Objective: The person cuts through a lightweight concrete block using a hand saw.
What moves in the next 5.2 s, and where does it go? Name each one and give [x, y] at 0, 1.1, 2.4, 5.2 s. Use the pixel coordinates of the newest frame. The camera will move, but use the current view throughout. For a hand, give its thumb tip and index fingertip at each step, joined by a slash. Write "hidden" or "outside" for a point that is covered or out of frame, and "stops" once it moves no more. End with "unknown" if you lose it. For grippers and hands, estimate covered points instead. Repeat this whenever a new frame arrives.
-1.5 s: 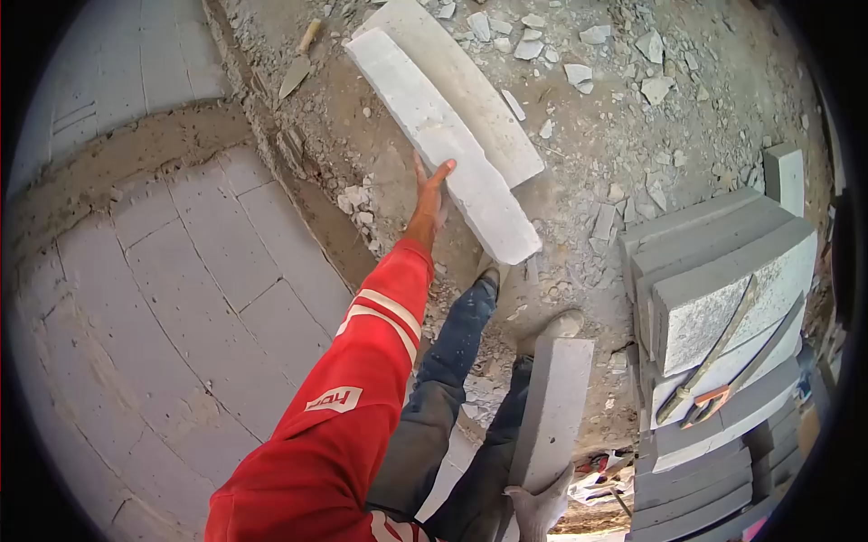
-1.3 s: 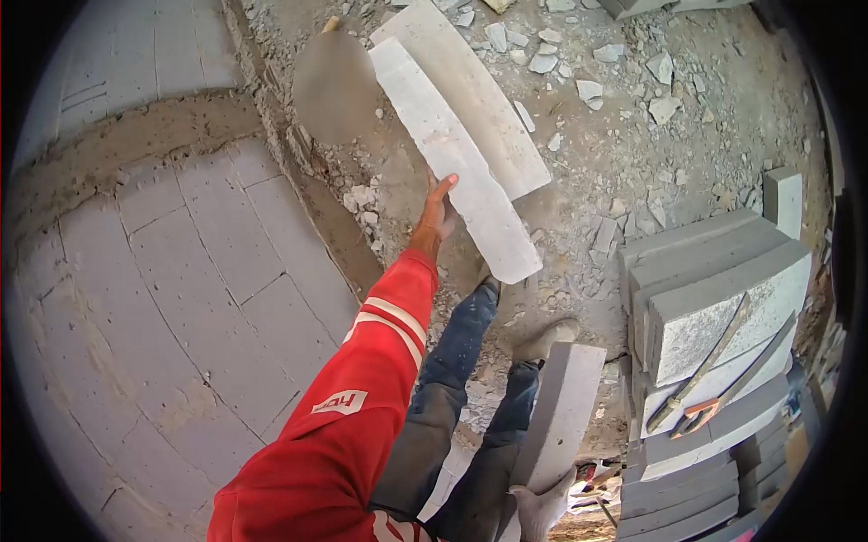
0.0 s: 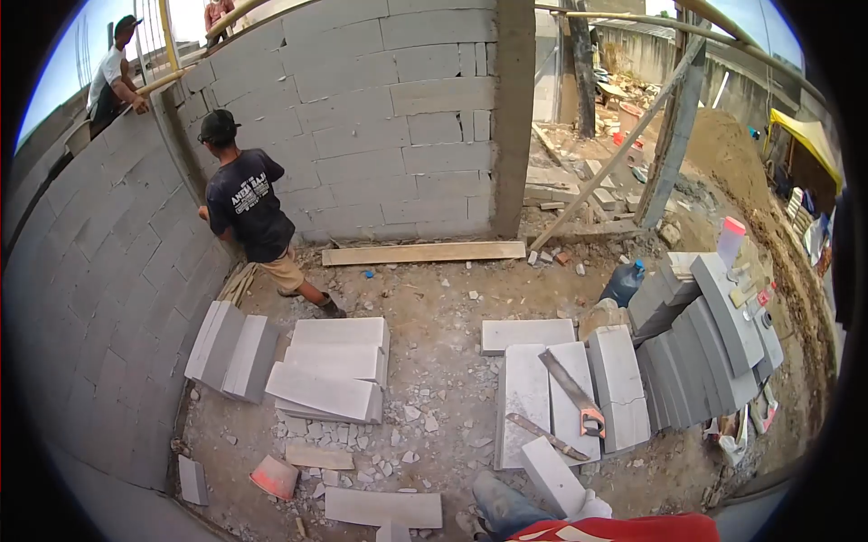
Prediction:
narrow cut concrete block with a rough edge: [393, 534] hidden hidden [377, 205]
narrow cut concrete block: [556, 477] [489, 167] [468, 37] hidden
left hand: outside/[400, 540] [377, 202]/[358, 189] [307, 64]/[290, 53] [386, 223]/[371, 216]
right hand: [558, 524]/[590, 492] [478, 193]/[508, 172] [466, 52]/[487, 41] [448, 46]/[452, 37]

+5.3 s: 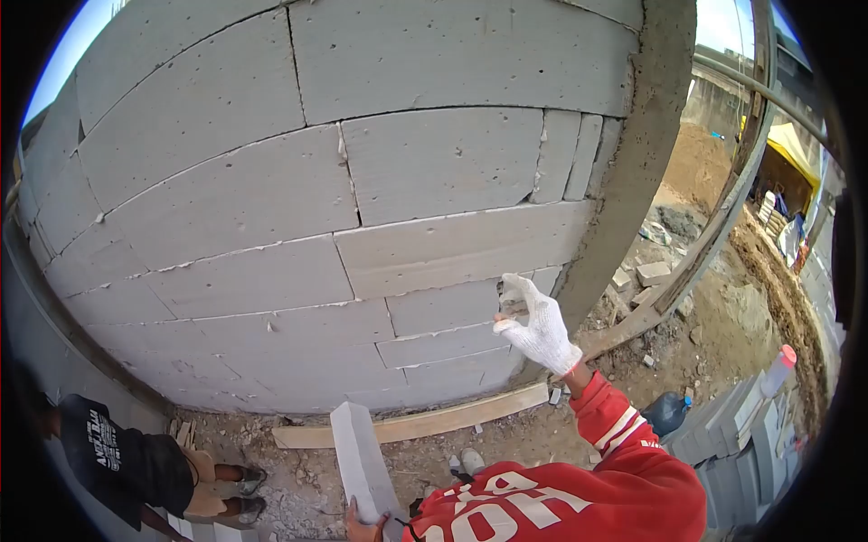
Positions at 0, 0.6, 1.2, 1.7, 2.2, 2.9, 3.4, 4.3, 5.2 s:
narrow cut concrete block with a rough edge: [364, 467] [432, 304] [611, 136] [657, 80] [662, 56] [660, 40] [703, 11] outside hidden
left hand: [387, 513]/[351, 494] [415, 429]/[377, 355] [631, 263]/[568, 168] [703, 124]/[630, 54] [691, 95]/[621, 29] [697, 51]/outside outside unknown
right hand: [497, 324]/[509, 277] [462, 479]/[473, 403] [585, 342]/[589, 302] [636, 268]/[624, 243] [651, 241]/[635, 202] [660, 233]/[652, 211] [690, 89]/[750, 99] outside unknown

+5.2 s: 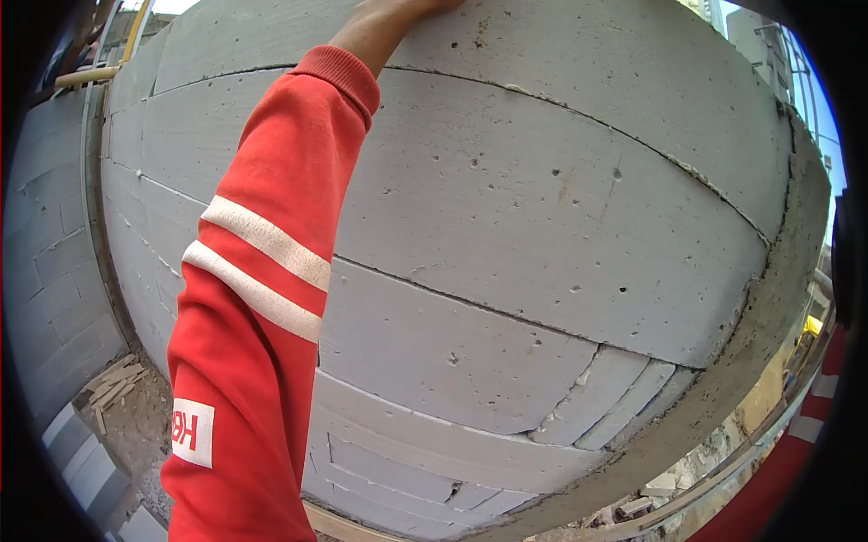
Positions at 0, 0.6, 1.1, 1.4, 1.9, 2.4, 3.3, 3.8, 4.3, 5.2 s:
left hand: outside outside outside outside outside outside [480, 7]/outside unknown

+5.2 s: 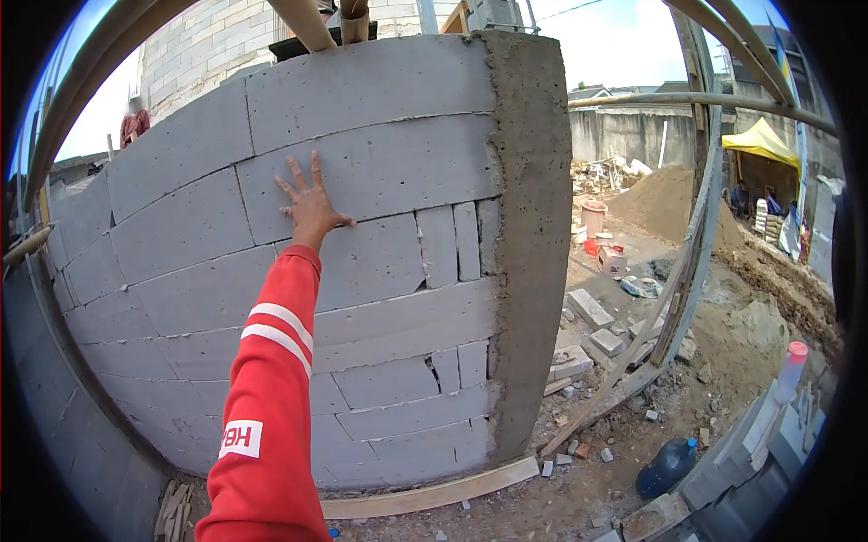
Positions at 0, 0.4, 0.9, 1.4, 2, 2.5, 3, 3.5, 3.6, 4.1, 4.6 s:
left hand: [349, 226]/[315, 151] [345, 223]/[316, 155] [335, 200]/[318, 150] [343, 215]/[317, 157] [349, 222]/[318, 158] [351, 233]/[319, 164] [384, 419]/[361, 392] outside outside outside outside
right hand: [556, 541]/[557, 541] outside outside outside outside [608, 508]/[616, 498] unknown

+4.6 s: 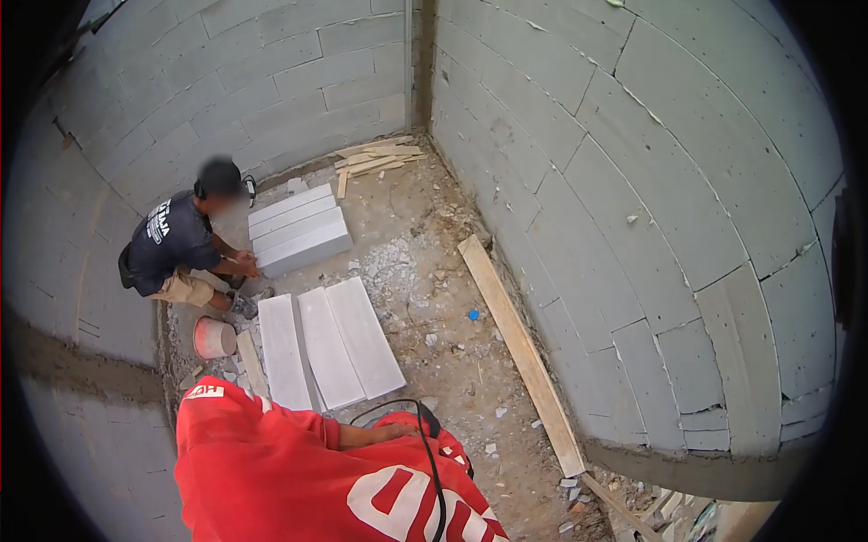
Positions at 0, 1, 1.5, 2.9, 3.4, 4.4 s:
left hand: [428, 457]/[417, 431] [402, 476]/[396, 447] [397, 462]/[394, 431] [456, 419]/[469, 406] [416, 414]/[426, 407] [350, 539]/[360, 536]
right hand: [516, 449]/[515, 446] [487, 462]/[484, 461] [474, 454]/[470, 453] unknown

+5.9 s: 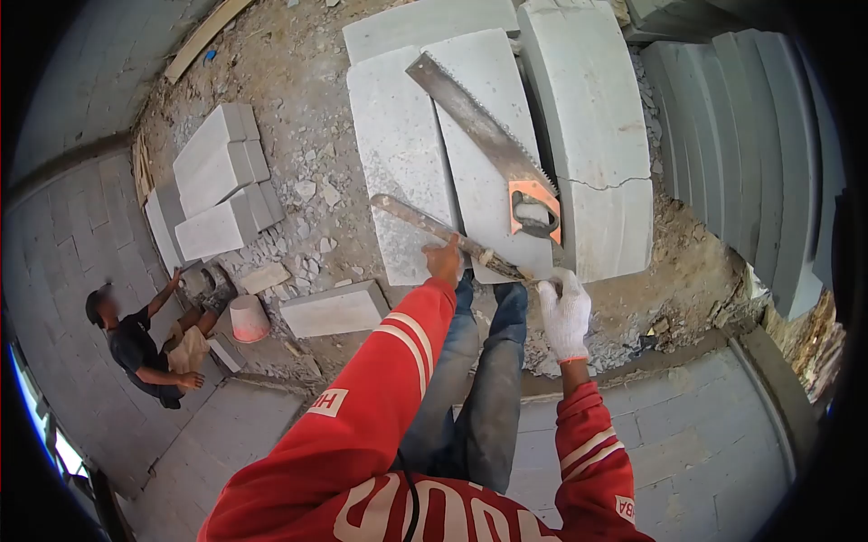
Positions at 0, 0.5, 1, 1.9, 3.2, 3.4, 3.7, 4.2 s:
rusty machete: [445, 234] [440, 231] [447, 191] [565, 187] [589, 148] [589, 148] [589, 148] hidden
wide speckled concrete block: [403, 163] [403, 163] [403, 163] [403, 163] [402, 166] [397, 173] [336, 189] [229, 241]
left hand: [457, 236]/[445, 246] [430, 269]/[414, 265] [475, 311]/[459, 303] [413, 338]/[406, 332] [377, 243]/[377, 213] [378, 236]/[373, 206] [319, 256]/[320, 229] [254, 273]/[266, 266]
right hand: [543, 289]/[551, 281] [470, 270]/[484, 248] [480, 240]/[481, 227] [559, 257]/[574, 242] [473, 235]/[469, 228] [461, 215]/[461, 213] [399, 231]/[409, 221] [240, 236]/[237, 213]

